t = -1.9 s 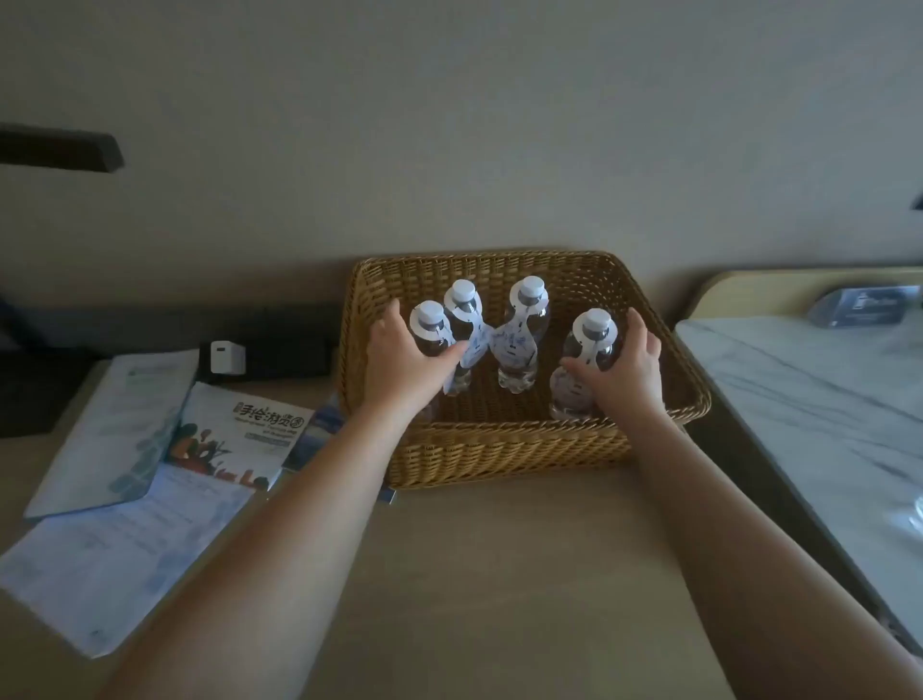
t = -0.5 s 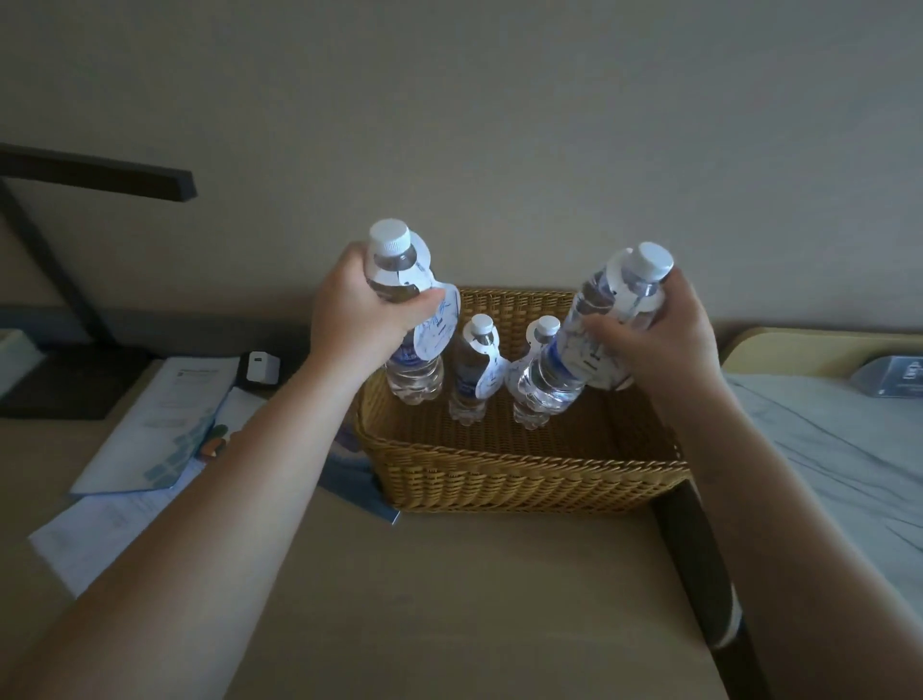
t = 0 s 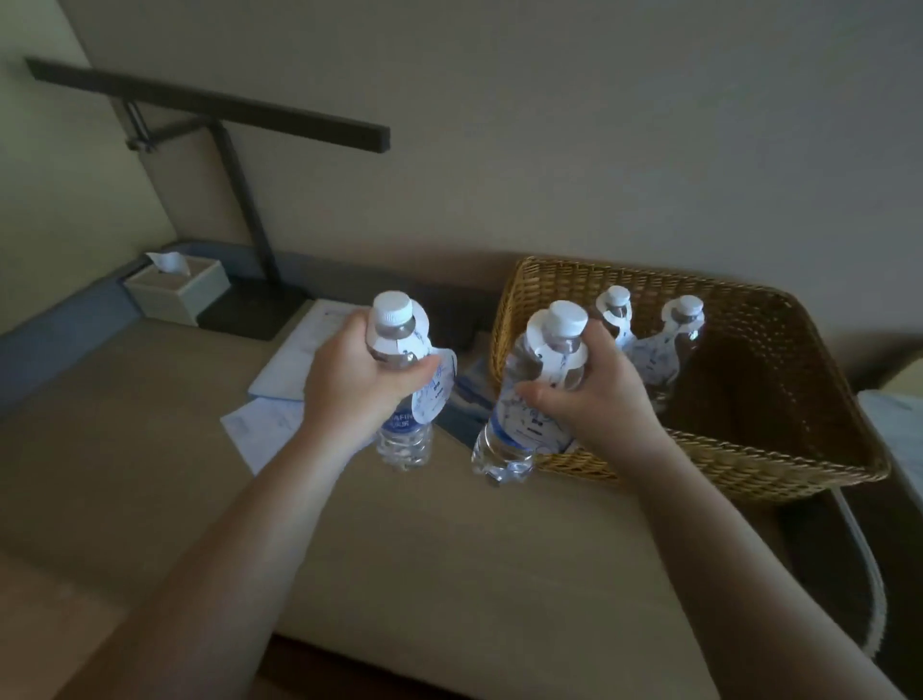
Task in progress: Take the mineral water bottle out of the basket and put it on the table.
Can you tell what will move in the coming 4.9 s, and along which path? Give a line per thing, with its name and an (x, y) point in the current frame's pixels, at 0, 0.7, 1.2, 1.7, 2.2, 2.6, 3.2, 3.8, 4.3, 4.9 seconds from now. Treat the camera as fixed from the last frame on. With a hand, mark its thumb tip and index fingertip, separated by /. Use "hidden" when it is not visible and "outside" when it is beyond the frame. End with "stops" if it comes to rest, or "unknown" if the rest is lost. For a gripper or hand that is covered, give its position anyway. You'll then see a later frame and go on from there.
clear water bottle with white cap: (402, 382) (380, 443) (398, 458) stops
clear water bottle with white cap: (531, 395) (453, 446) (461, 448) stops
clear water bottle with white cap: (613, 318) (613, 318) (613, 318) (613, 318) (602, 340) (606, 344) (639, 277) (605, 470) (584, 495) (585, 481)
clear water bottle with white cap: (668, 354) (668, 354) (668, 354) (668, 354) (669, 351) (682, 350) (763, 298) (748, 493) (694, 522) (684, 510)
white paper bottle neck tag: (430, 378) (406, 445) stops
white paper bottle neck tag: (534, 410) (451, 459) stops
white paper bottle neck tag: (623, 336) (623, 336) (623, 336) (623, 336) (618, 349) (629, 346) (682, 279) (643, 489) (620, 502) (616, 496)
white paper bottle neck tag: (655, 354) (655, 354) (655, 354) (655, 354) (661, 354) (676, 355) (770, 309) (751, 520) (689, 541) (684, 533)
left hand: (441, 359)/(401, 330) (421, 432)/(380, 408) (415, 388)/(369, 335) (611, 335)/(583, 280) (630, 342)/(610, 301) (634, 339)/(608, 305) (689, 263)/(655, 204) (658, 481)/(622, 413) (626, 497)/(586, 447) (636, 488)/(563, 411)
right hand: (517, 390)/(545, 338) (429, 455)/(468, 383) (458, 421)/(511, 346) (671, 352)/(709, 329) (656, 341)/(677, 313) (667, 337)/(693, 315) (759, 268)/(784, 239) (743, 460)/(778, 423) (674, 504)/(707, 473) (679, 520)/(703, 470)

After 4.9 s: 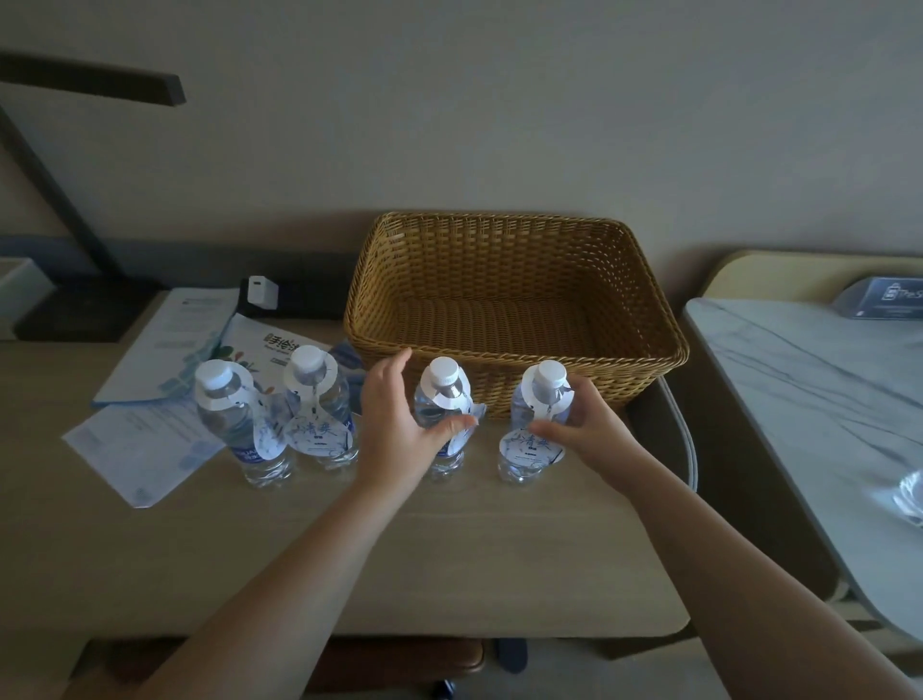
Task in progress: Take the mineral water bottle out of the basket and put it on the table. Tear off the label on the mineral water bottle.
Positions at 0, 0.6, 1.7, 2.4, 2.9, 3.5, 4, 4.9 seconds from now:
clear water bottle with white cap: (443, 417) (443, 417) (443, 417) (443, 417) (443, 417) (443, 417) (443, 417) (425, 438)
clear water bottle with white cap: (535, 421) (539, 422) (547, 434) stops
white paper bottle neck tag: (469, 413) (469, 413) (469, 413) (469, 413) (469, 413) (469, 413) (469, 413) (448, 452)
white paper bottle neck tag: (531, 440) (545, 447) (588, 459) (609, 414) (642, 492) (624, 520) (624, 535) (624, 535)
left hand: (476, 408)/(411, 353) (540, 441)/(538, 392) (566, 426)/(546, 385) (564, 428)/(543, 387) (562, 429)/(546, 389) (560, 430)/(540, 387) (476, 403)/(473, 374) (454, 434)/(432, 387)
right hand: (528, 430)/(548, 384) (556, 427)/(558, 393) (579, 426)/(582, 428) (580, 376)/(581, 378) (636, 459)/(640, 461) (630, 490)/(624, 480) (602, 471)/(598, 455) (437, 433)/(464, 386)

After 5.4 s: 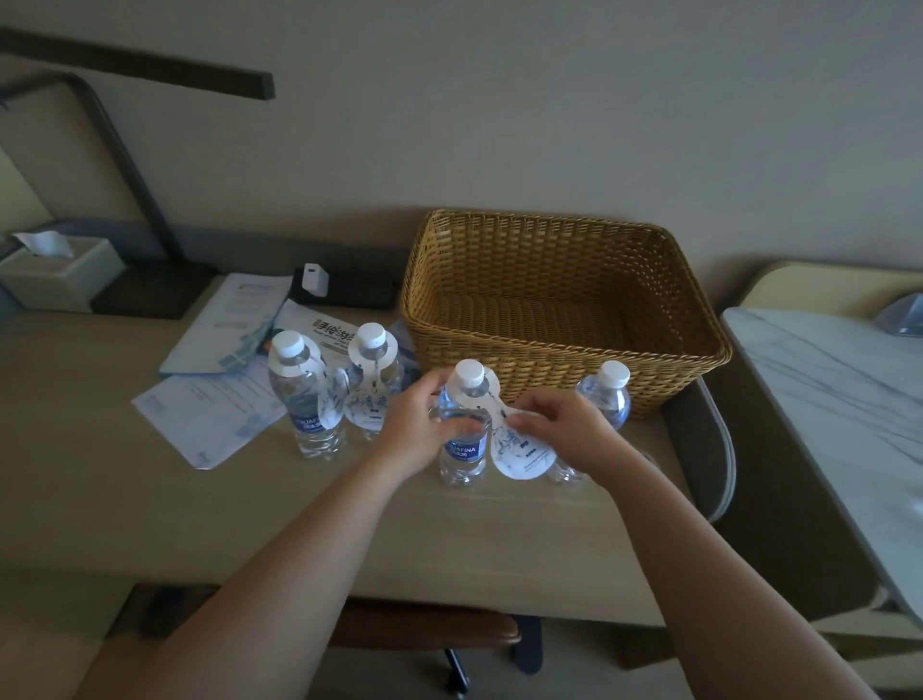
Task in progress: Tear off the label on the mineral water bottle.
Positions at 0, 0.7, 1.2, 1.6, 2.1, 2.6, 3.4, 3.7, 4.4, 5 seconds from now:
clear water bottle with white cap: (304, 395) (304, 395) (304, 395) (304, 395) (304, 395) (304, 395) (302, 395) (288, 399) (266, 410) (272, 415)
clear water bottle with white cap: (464, 421) (468, 425) (488, 413) stops
white paper bottle neck tag: (329, 394) (329, 394) (329, 394) (329, 394) (329, 394) (329, 394) (329, 394) (304, 409) (283, 416) (307, 401)
white paper bottle neck tag: (516, 440) (507, 393) (685, 489) (651, 507) stops
left hand: (487, 424)/(465, 375) (493, 428)/(469, 383) (516, 411)/(479, 372) (517, 412)/(482, 374) (516, 411)/(483, 373) (440, 391)/(429, 353) (320, 389)/(302, 346) (296, 400)/(298, 350) (275, 409)/(275, 358) (285, 412)/(269, 363)
right hand: (505, 416)/(510, 421) (502, 360)/(497, 352) (693, 457)/(687, 453) (654, 474)/(655, 466) (662, 490)/(666, 481) (509, 492)/(514, 468) (361, 385)/(376, 363) (291, 396)/(306, 375) (272, 396)/(259, 387) (307, 377)/(305, 368)

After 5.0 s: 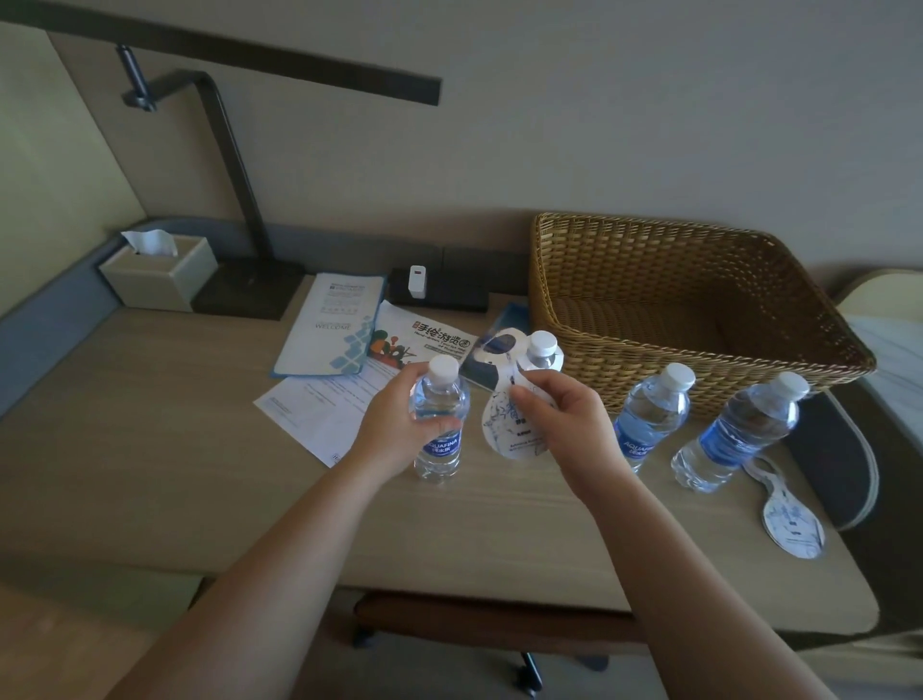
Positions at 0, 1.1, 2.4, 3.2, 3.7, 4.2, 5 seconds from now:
clear water bottle with white cap: (440, 421) (460, 420) (454, 407) (451, 399) stops
clear water bottle with white cap: (538, 367) (538, 367) (527, 391) (541, 403) (553, 419) (552, 424) (596, 424)
white paper bottle neck tag: (511, 410) (767, 507) (777, 512) stops
white paper bottle neck tag: (536, 395) (536, 395) (530, 408) (568, 414) (594, 447) (589, 406) (833, 515)
left hand: (460, 419)/(438, 370) (486, 416)/(448, 381) (482, 399)/(435, 339) (563, 396)/(544, 358) (569, 415)/(550, 376) (574, 421)/(552, 381) (601, 419)/(583, 381)
right hand: (512, 386)/(507, 377) (781, 492)/(784, 485) (523, 338)/(538, 323) (564, 361)/(572, 334) (585, 419)/(590, 424) (592, 374)/(586, 365) (849, 496)/(844, 495)

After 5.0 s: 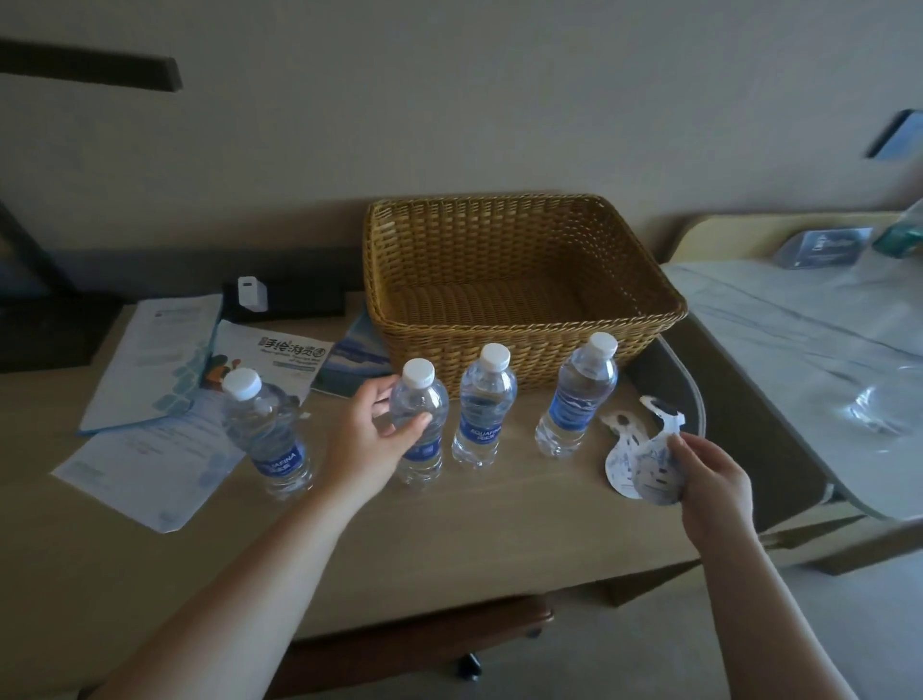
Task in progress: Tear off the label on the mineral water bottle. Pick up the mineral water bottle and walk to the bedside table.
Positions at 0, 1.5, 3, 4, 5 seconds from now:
clear water bottle with white cap: (268, 436) (268, 436) (276, 460) (684, 601) outside
clear water bottle with white cap: (418, 423) (411, 428) (364, 461) (812, 687) outside
left hand: (428, 416)/(405, 379) (325, 419)/(313, 380) (314, 454)/(274, 403) (748, 619)/(699, 532) outside
right hand: (669, 438)/(667, 437) (428, 429)/(446, 384) (335, 462)/(374, 400) (799, 658)/(867, 640) outside

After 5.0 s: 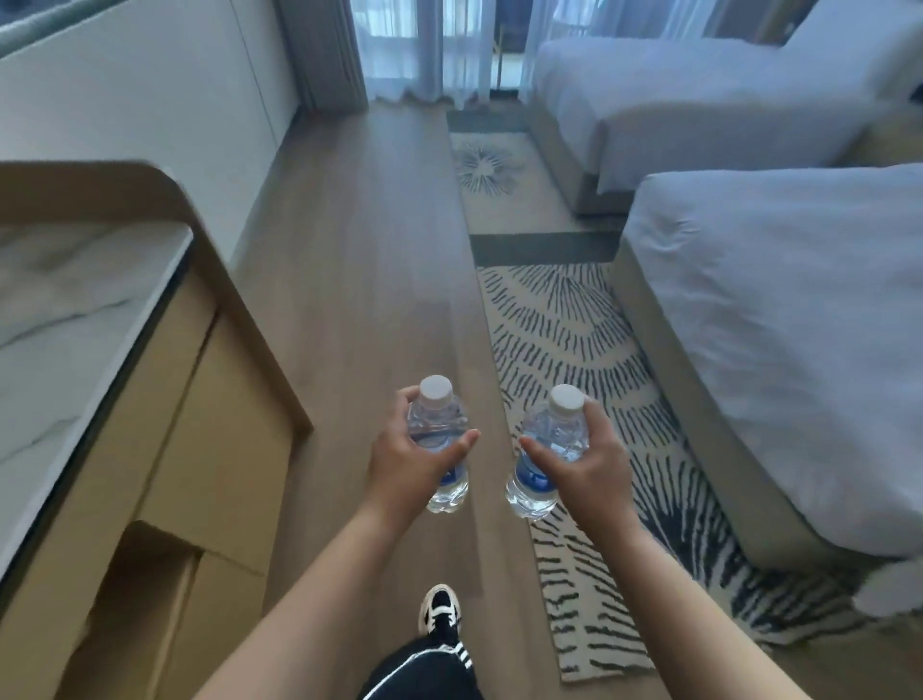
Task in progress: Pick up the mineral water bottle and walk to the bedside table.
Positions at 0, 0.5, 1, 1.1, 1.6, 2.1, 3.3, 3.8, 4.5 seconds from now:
clear water bottle with white cap: (440, 445) (475, 247) (512, 140) (515, 127) (536, 77) (603, 61) (774, 32) (848, 45) outside
clear water bottle with white cap: (548, 452) (556, 260) (565, 154) (567, 142) (583, 94) (639, 84) (794, 57) (870, 63) outside
left hand: (478, 436)/(438, 393) (498, 249)/(476, 225) (527, 142)/(511, 128) (530, 128)/(514, 117) (547, 80)/(539, 71) (613, 63)/(608, 56) (781, 37)/(786, 23) (856, 48)/(859, 40) outside
right hand: (520, 442)/(551, 406) (541, 244)/(563, 232) (554, 139)/(570, 135) (557, 127)/(571, 124) (577, 80)/(590, 80) (636, 71)/(650, 69) (796, 43)/(814, 44) (874, 50)/(891, 50) outside

